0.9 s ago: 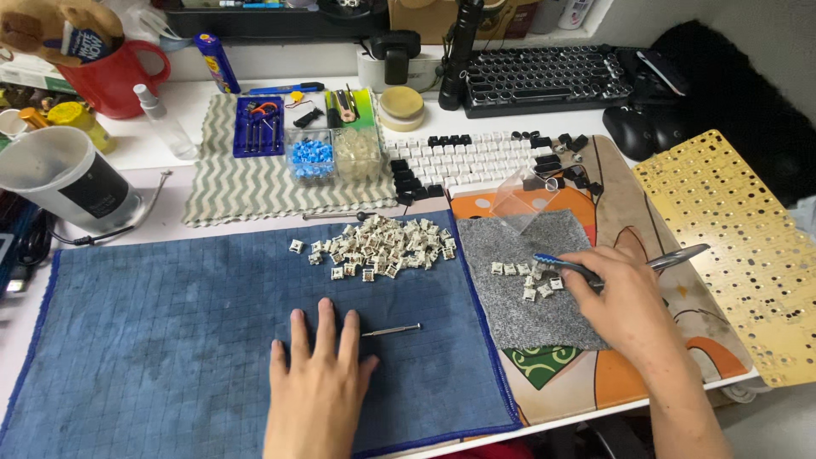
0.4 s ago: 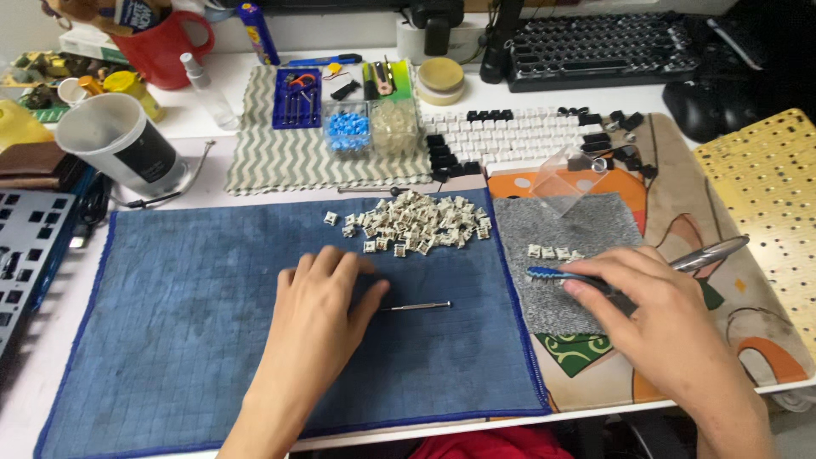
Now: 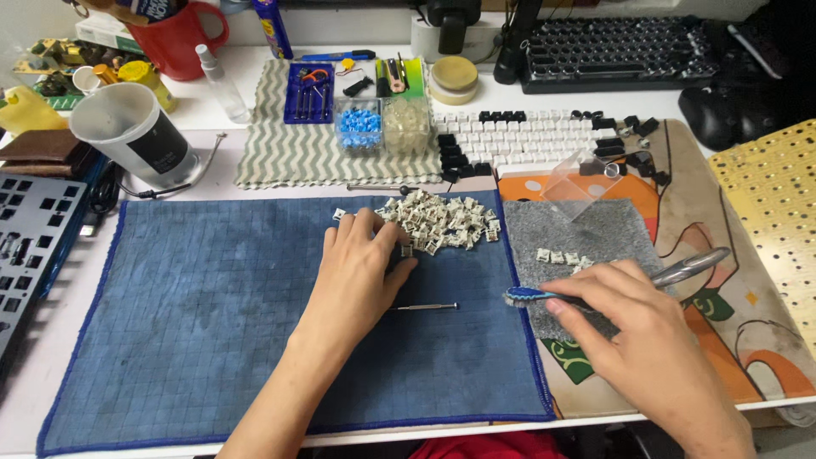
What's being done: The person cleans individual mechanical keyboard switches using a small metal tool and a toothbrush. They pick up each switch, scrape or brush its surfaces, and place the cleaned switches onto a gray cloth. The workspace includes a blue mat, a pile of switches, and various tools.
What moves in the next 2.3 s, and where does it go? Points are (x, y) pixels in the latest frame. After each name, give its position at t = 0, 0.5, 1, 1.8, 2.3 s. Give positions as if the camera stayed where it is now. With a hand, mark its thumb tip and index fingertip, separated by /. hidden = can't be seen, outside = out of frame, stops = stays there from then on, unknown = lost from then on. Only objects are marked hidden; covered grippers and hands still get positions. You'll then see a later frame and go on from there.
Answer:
blue and silver toothbrush: (618, 286) (620, 286) (592, 287) (561, 311) (569, 313)
small white keyboard switch: (407, 251) (437, 285) (449, 308) (444, 328) (441, 329)
left hand: (410, 261)/(398, 244) (436, 294)/(442, 278) (455, 326)/(441, 258) (451, 340)/(417, 250) (451, 345)/(389, 234)
right hand: (553, 307)/(546, 291) (554, 296)/(548, 282) (531, 297)/(527, 290) (491, 326)/(486, 322) (497, 320)/(484, 321)

